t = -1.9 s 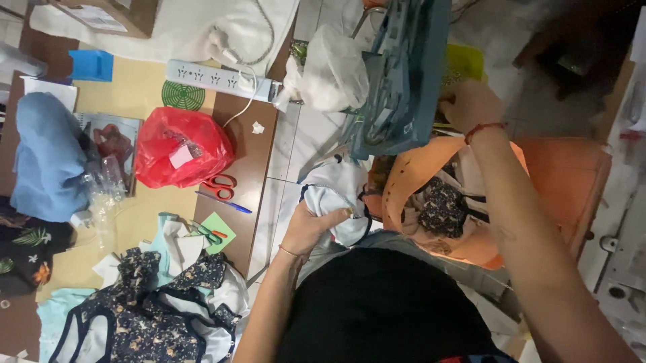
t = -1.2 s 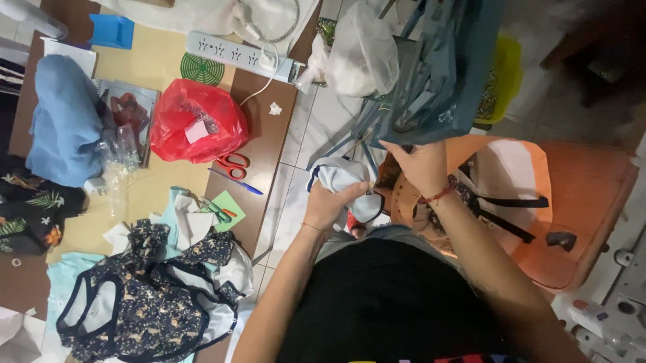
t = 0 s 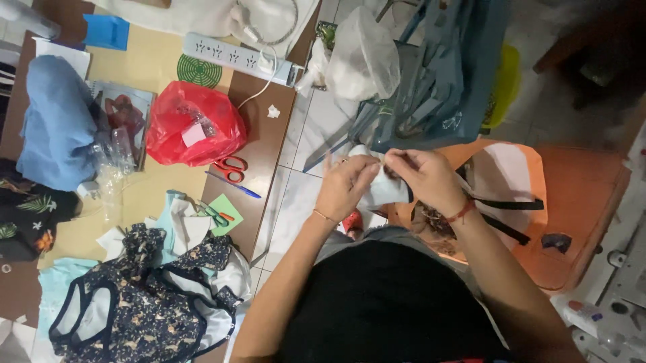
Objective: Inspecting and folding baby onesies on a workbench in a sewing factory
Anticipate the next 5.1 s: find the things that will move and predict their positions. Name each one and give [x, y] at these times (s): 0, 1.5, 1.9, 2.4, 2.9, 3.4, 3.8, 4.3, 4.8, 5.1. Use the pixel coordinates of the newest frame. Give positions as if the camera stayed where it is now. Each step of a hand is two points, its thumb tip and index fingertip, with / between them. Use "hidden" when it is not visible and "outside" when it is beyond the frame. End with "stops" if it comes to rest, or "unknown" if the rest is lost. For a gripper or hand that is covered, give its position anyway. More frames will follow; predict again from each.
navy patterned baby onesie with pale lining: [378, 184] [371, 168] [363, 169] [367, 164] [366, 164] [336, 206] [383, 201] [393, 201] [336, 202] [338, 194]
left hand: [379, 168]/[380, 162] [372, 142]/[373, 146] [372, 145]/[374, 146] [371, 143]/[375, 144] [369, 149]/[374, 148] [289, 159]/[294, 179] [328, 192]/[326, 190] [369, 227]/[353, 235] [342, 194]/[341, 195] [334, 177]/[335, 186]
right hand: [390, 161]/[391, 162] [392, 124]/[399, 111] [395, 120]/[403, 105] [398, 114]/[408, 99] [421, 150]/[427, 140] [380, 203]/[380, 163] [408, 215]/[402, 226] [422, 154]/[453, 177] [423, 117]/[428, 137] [404, 135]/[404, 148]

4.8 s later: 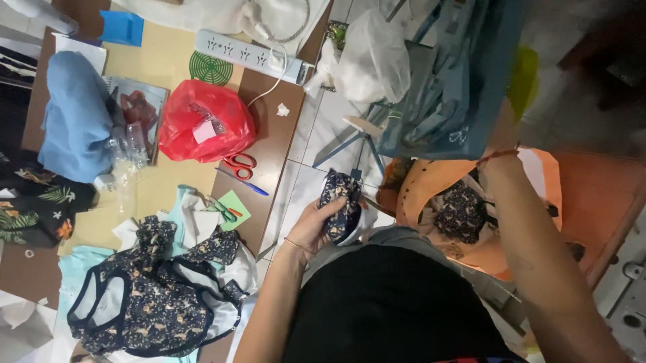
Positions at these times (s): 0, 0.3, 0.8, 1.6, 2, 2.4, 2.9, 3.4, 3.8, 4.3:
navy patterned baby onesie with pale lining: [341, 207] [344, 199] [356, 188] [348, 185] [356, 190] [357, 188] [357, 187] [369, 191] [373, 205] [380, 191]
left hand: [347, 200]/[347, 200] [340, 181]/[341, 190] [353, 196]/[344, 191] [351, 177]/[352, 192] [367, 182]/[365, 196] [369, 183]/[366, 198] [364, 181]/[363, 194] [364, 192]/[339, 155] [382, 190]/[383, 186] [386, 164]/[383, 161]
right hand: [432, 124]/[438, 144] [412, 141]/[412, 155] [415, 142]/[431, 160] [487, 108]/[482, 116] [395, 134]/[400, 139] [390, 142]/[395, 136] [395, 153]/[399, 145] [382, 193]/[382, 190] [395, 178]/[388, 175] [405, 162]/[406, 156]

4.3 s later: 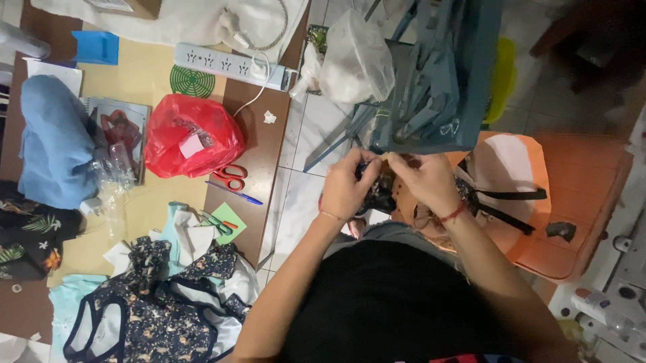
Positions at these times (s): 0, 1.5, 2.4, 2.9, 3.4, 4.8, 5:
navy patterned baby onesie with pale lining: [376, 190] [368, 169] [373, 162] [379, 181] [395, 227] [384, 235] [381, 234]
left hand: [380, 163]/[376, 160] [377, 150]/[374, 150] [376, 144]/[371, 147] [379, 166]/[377, 161] [386, 208]/[385, 212] [368, 218]/[370, 219] [367, 215]/[368, 216]
right hand: [398, 159]/[398, 153] [384, 134]/[389, 118] [448, 163]/[451, 169] [461, 168]/[459, 161] [465, 53]/[468, 70] [465, 56]/[464, 58] [426, 121]/[430, 124]

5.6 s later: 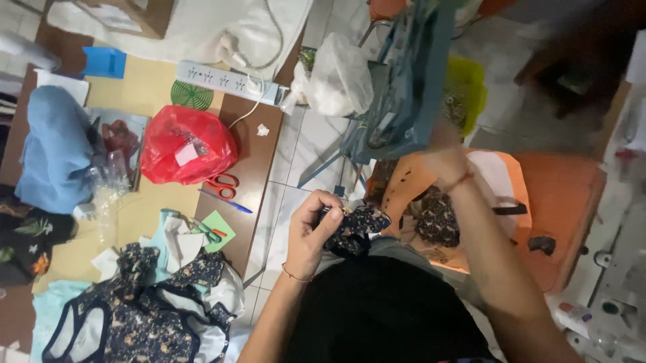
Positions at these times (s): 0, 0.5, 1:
right hand: [416, 134]/[414, 129] [443, 108]/[448, 109] [440, 110]/[440, 107]

